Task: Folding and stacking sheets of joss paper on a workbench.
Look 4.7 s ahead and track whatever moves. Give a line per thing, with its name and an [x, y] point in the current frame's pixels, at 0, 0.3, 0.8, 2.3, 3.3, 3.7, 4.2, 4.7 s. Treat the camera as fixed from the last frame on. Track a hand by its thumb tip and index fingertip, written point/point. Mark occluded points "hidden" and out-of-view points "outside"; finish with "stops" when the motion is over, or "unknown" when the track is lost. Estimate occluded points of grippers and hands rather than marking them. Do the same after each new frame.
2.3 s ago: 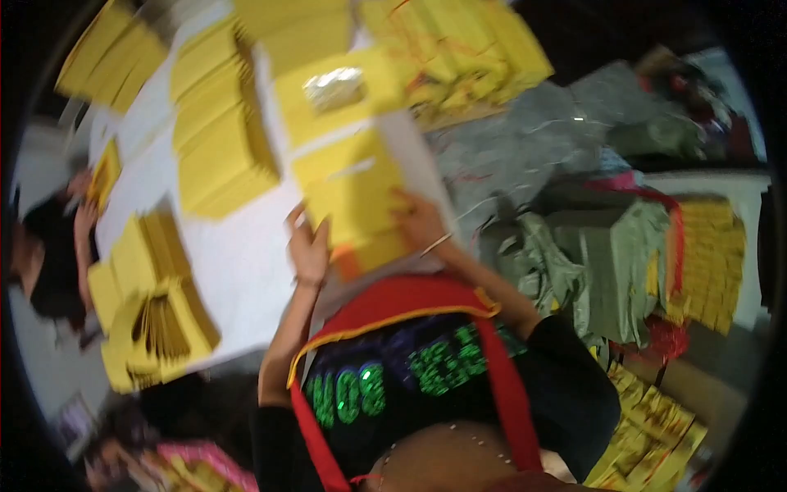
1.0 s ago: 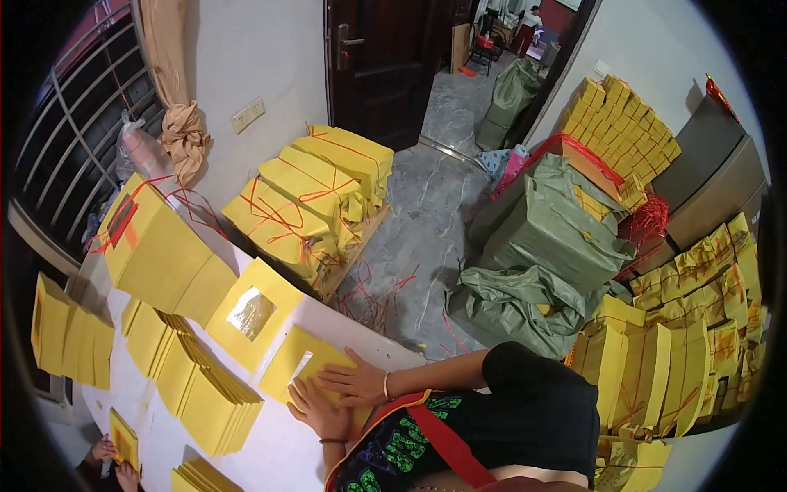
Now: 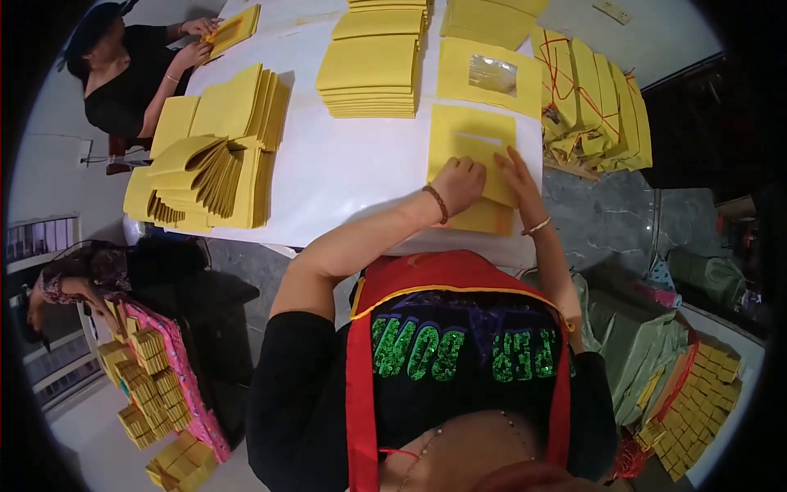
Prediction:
folded yellow joss paper bundle: [480, 173] [397, 146] [373, 144] stops
stack of joss paper with silver foil and orange stripes: [472, 148] [472, 148] [473, 167] [506, 173] [485, 177] [472, 172] stops
left hand: [470, 188]/[482, 167] [388, 163]/[400, 135] [381, 172]/[383, 143] [385, 152]/[381, 134] [457, 191]/[454, 158] [441, 183]/[422, 159] [440, 188]/[432, 168] [398, 192]/[399, 160]
right hand: [507, 171]/[507, 148] [544, 176]/[546, 160] [450, 177]/[449, 159] [545, 160]/[539, 154] [524, 171]/[536, 152] [510, 160]/[521, 138] [508, 157]/[516, 137] [530, 166]/[533, 156]

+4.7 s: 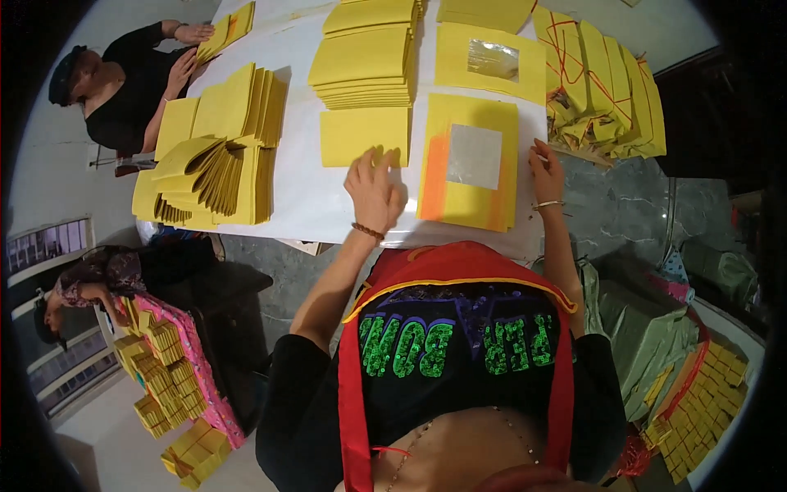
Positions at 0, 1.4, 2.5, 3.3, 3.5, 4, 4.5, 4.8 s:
folded yellow joss paper bundle: [364, 137] [371, 111] [374, 78] stops
stack of folded yellow joss paper: [362, 65] [369, 49] [371, 24] stops
left hand: [392, 185]/[391, 154] [370, 128]/[386, 103] [375, 96]/[391, 71] [377, 96]/[396, 71] [379, 94]/[399, 73] [376, 98]/[398, 68] [438, 167]/[420, 140] [426, 174]/[410, 145]
right hand: [531, 153]/[534, 141] [412, 69]/[388, 49] [415, 42]/[388, 22] [412, 49]/[391, 14] [456, 89]/[447, 47] [529, 169]/[547, 142] [498, 178]/[519, 156] [484, 182]/[511, 158]

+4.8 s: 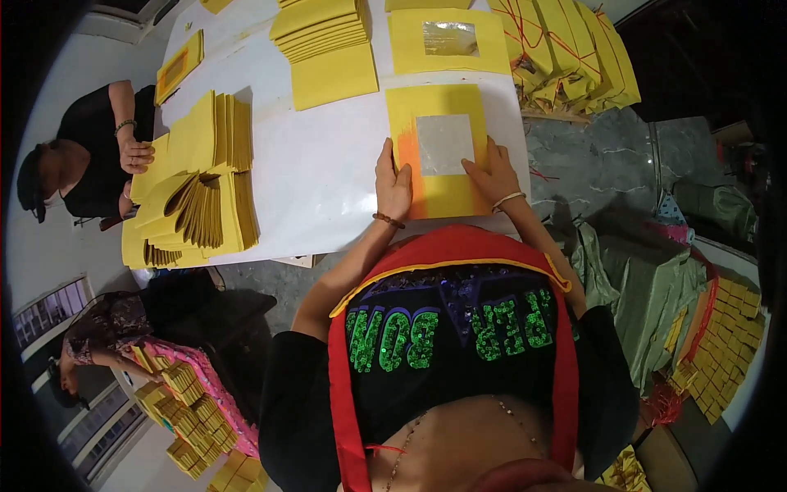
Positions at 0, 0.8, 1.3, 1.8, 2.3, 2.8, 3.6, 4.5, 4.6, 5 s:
stack of joss paper with silver foil and orange stripes: [439, 150] [437, 145] [431, 148] [433, 168] [432, 151] [438, 132] [439, 150] stops
left hand: [405, 167]/[384, 141] [430, 136]/[421, 97] [353, 219]/[343, 126] [392, 206]/[334, 131] [383, 154]/[377, 135] [395, 161]/[393, 145] [409, 162]/[394, 145] [414, 174]/[394, 148] [414, 174]/[392, 147] [413, 171]/[384, 140]
right hand: [465, 163]/[487, 134] [484, 138]/[528, 81] [477, 161]/[480, 132] [479, 183]/[497, 109] [478, 134]/[474, 109] [472, 135]/[465, 123] [477, 162]/[487, 142] [478, 175]/[484, 148] stops

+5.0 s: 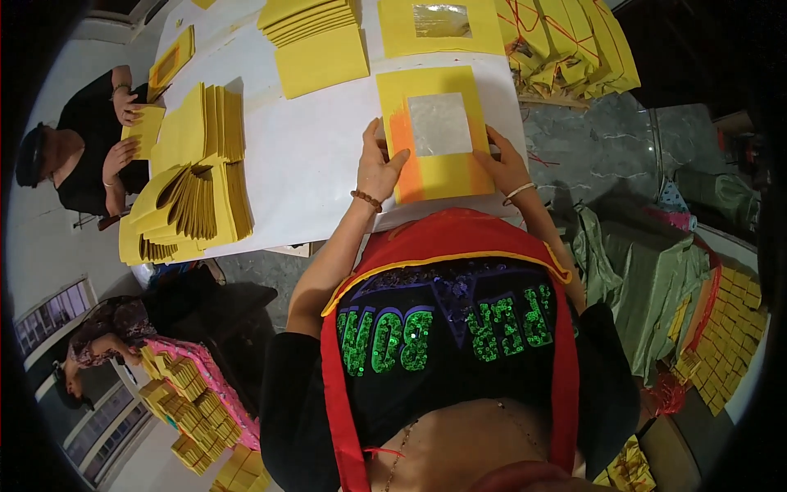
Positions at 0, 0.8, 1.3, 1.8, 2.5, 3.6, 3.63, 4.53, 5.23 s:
left hand: [406, 153]/[377, 123] [395, 168]/[386, 141] [424, 198]/[433, 180] [419, 173]/[420, 169] [414, 157]/[413, 160] [408, 160]/[410, 165] [408, 160]/[409, 165] [427, 170]/[432, 154] [439, 198]/[448, 161]
right hand: [476, 153]/[481, 128] [486, 151]/[493, 125] [482, 151]/[485, 130] [491, 140]/[485, 132] [495, 145]/[486, 132] [504, 140]/[487, 137] [503, 139]/[486, 137] [499, 144]/[496, 128] [497, 155]/[492, 137]

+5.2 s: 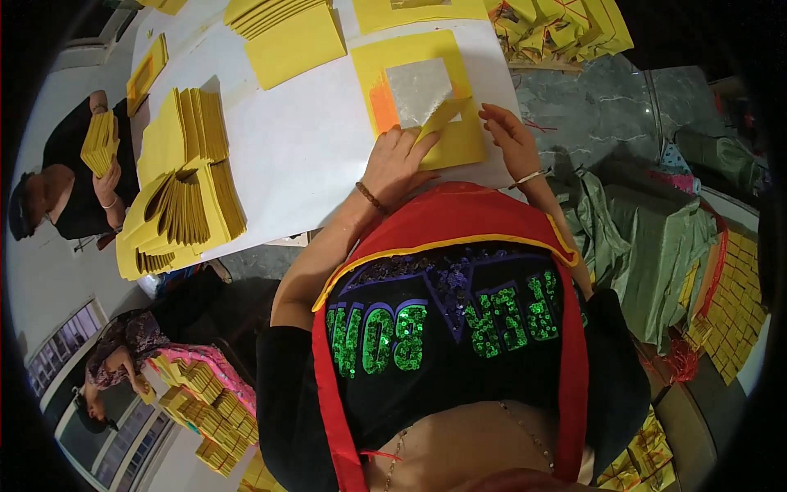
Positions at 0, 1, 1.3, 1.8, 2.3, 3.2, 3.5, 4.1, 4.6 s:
folded yellow joss paper bundle: [428, 117] [430, 114] [425, 114] [424, 111] [421, 112] [425, 100] [424, 102] [428, 123] [432, 128]
left hand: [432, 173]/[437, 133] [421, 159]/[432, 135] [414, 161]/[423, 129] [417, 158]/[430, 134] [417, 160]/[430, 139] [425, 151]/[429, 139] [433, 147]/[435, 133] [425, 157]/[426, 134] [381, 148]/[394, 116]
right hand: [489, 122]/[482, 104] [485, 104]/[481, 90] [481, 96]/[471, 88] [521, 101]/[514, 94] [545, 37]/[553, 36] [327, 133]/[337, 111] [388, 107]/[375, 79] [462, 131]/[447, 119] [462, 132]/[455, 123]

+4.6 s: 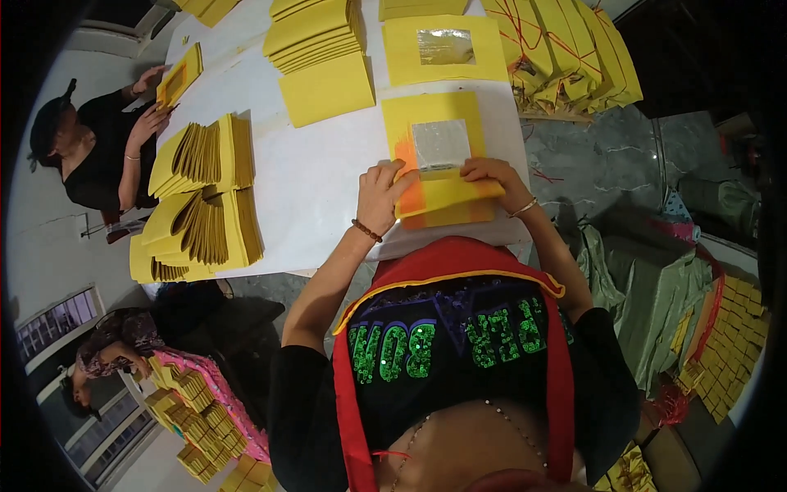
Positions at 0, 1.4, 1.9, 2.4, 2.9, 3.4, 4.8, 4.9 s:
folded yellow joss paper bundle: [448, 184] [436, 162] [438, 162] stops
left hand: [399, 197]/[414, 170] [406, 176]/[379, 147] [408, 176]/[384, 150] [407, 172]/[388, 151] [457, 172]/[455, 137] [448, 181]/[447, 143] [392, 257]/[397, 258] [401, 252]/[403, 253]
right hand: [475, 190]/[469, 182] [473, 168]/[471, 156] [473, 169]/[473, 158] [473, 168]/[474, 156] [473, 167]/[473, 156] [437, 182]/[445, 143] stops

